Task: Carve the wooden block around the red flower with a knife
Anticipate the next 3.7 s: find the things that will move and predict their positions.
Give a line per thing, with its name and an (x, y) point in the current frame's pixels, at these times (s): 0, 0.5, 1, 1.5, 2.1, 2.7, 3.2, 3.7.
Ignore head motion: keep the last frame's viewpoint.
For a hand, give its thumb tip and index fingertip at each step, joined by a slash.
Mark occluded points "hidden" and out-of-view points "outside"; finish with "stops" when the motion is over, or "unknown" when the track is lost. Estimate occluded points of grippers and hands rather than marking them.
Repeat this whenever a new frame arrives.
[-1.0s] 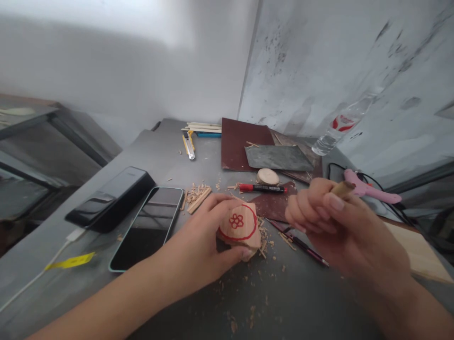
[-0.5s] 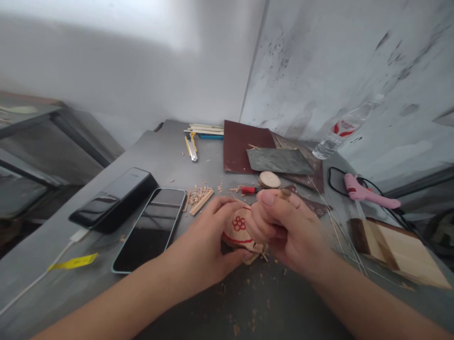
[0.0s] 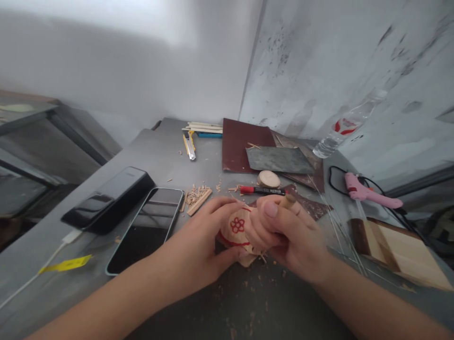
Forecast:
wooden-handled carving knife: (284, 204) (297, 203) (298, 233) (310, 222) (315, 237) (305, 221) (305, 212) (317, 244)
left hand: (241, 246)/(252, 213) (236, 240)/(247, 212) (236, 246)/(245, 222) (247, 261)/(250, 213) (251, 261)/(249, 219) (251, 261)/(247, 227) (251, 261)/(247, 225) (248, 261)/(247, 217)
right hand: (262, 199)/(283, 237) (276, 201)/(297, 237) (253, 229)/(277, 269) (271, 218)/(297, 258) (282, 213)/(293, 258) (266, 205)/(287, 249) (274, 206)/(293, 239) (289, 236)/(302, 272)

